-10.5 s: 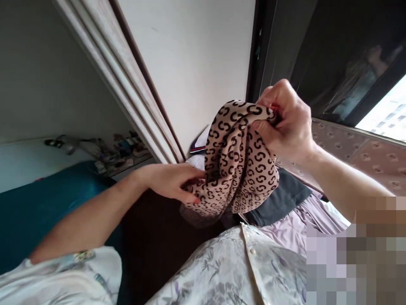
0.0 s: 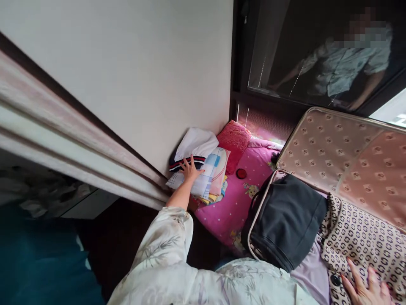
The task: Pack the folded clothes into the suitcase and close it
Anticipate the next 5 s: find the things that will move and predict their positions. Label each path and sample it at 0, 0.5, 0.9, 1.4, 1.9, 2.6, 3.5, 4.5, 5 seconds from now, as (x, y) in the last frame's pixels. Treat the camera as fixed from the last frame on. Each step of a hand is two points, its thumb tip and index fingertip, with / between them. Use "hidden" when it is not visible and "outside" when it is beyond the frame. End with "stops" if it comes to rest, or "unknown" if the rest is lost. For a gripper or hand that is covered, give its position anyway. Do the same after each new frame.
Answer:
white and navy garment with red stripe: (193, 148) (198, 141) (209, 137) (350, 209) (346, 268) (339, 258) (320, 238) (332, 246) (332, 246)
blue plaid pillow: (204, 174) (204, 174) (204, 174) (204, 174) (204, 174) (204, 174) (204, 174) (196, 167) (229, 156)
left hand: (203, 169)/(190, 156) (193, 150)/(193, 144) (196, 131)/(196, 129) (299, 196)/(302, 187) (309, 289)/(321, 258) (291, 209)/(289, 186) (296, 239)/(298, 217) (200, 187)/(195, 176) (216, 169)/(220, 159)

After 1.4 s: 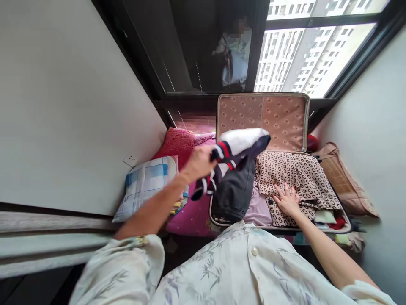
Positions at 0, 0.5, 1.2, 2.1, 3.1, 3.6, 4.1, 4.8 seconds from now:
white and navy garment with red stripe: (233, 154) (256, 191) (254, 188) (245, 183) (226, 182) stops
blue plaid pillow: (147, 186) (147, 186) (147, 186) (147, 186) (142, 187) (159, 160) (252, 184) (255, 182)
left hand: (215, 163)/(217, 155) (254, 220)/(255, 196) (231, 175)/(224, 160) (246, 194)/(241, 178) (156, 204)/(147, 196) (150, 176)/(152, 166) (262, 208)/(266, 185) (250, 214)/(246, 188)
right hand: (274, 195)/(276, 186) (278, 188)/(278, 179) (268, 175)/(271, 159) (251, 186)/(250, 175) (235, 194)/(233, 184) (234, 192)/(233, 183) unknown

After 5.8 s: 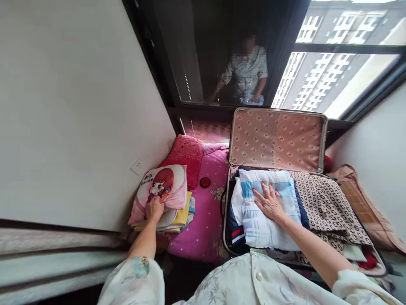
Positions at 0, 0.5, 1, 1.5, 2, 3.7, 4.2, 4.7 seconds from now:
pink cartoon girl pillow: (160, 191) (247, 191) (319, 211) (316, 213) (331, 206) stops
yellow cartoon blanket: (174, 218) (174, 218) (174, 218) (174, 218) (174, 218) hidden (156, 199) (242, 192)
left hand: (161, 203)/(163, 202) (251, 211)/(254, 214) (302, 221)/(302, 208) (311, 242)/(316, 222) (314, 237)/(315, 223) unknown
right hand: (257, 200)/(254, 191) (282, 183)/(273, 167) (354, 222)/(344, 202) (348, 212)/(345, 197) (298, 200)/(297, 187) unknown

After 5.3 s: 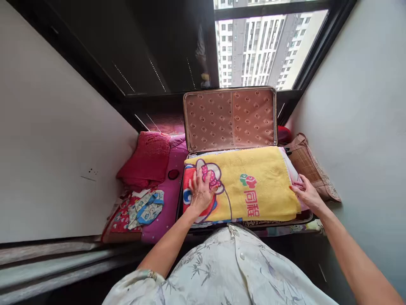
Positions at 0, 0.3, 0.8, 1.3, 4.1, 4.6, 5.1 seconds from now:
black suitcase with pink lining: (236, 157) (236, 157) (236, 157) (236, 157) (233, 192) (230, 190) (230, 190)
left hand: (215, 186)/(210, 173) (213, 178)/(207, 164) (213, 177)/(211, 166) (214, 174)/(212, 163) unknown
right hand: (288, 185)/(296, 175) (285, 173)/(287, 158) (276, 178)/(274, 169) (264, 149)/(263, 149) (313, 216)/(310, 199) (317, 195)/(314, 194) (311, 200)/(313, 205)

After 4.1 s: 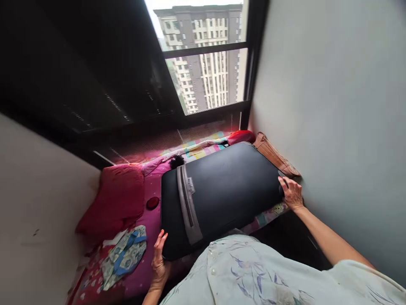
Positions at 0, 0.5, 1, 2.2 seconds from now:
black suitcase with pink lining: (219, 197) (218, 195) (217, 195) (229, 190)
right hand: (284, 192)/(279, 179) (282, 174)/(281, 174) (279, 179)/(282, 183) (275, 166)/(277, 169)

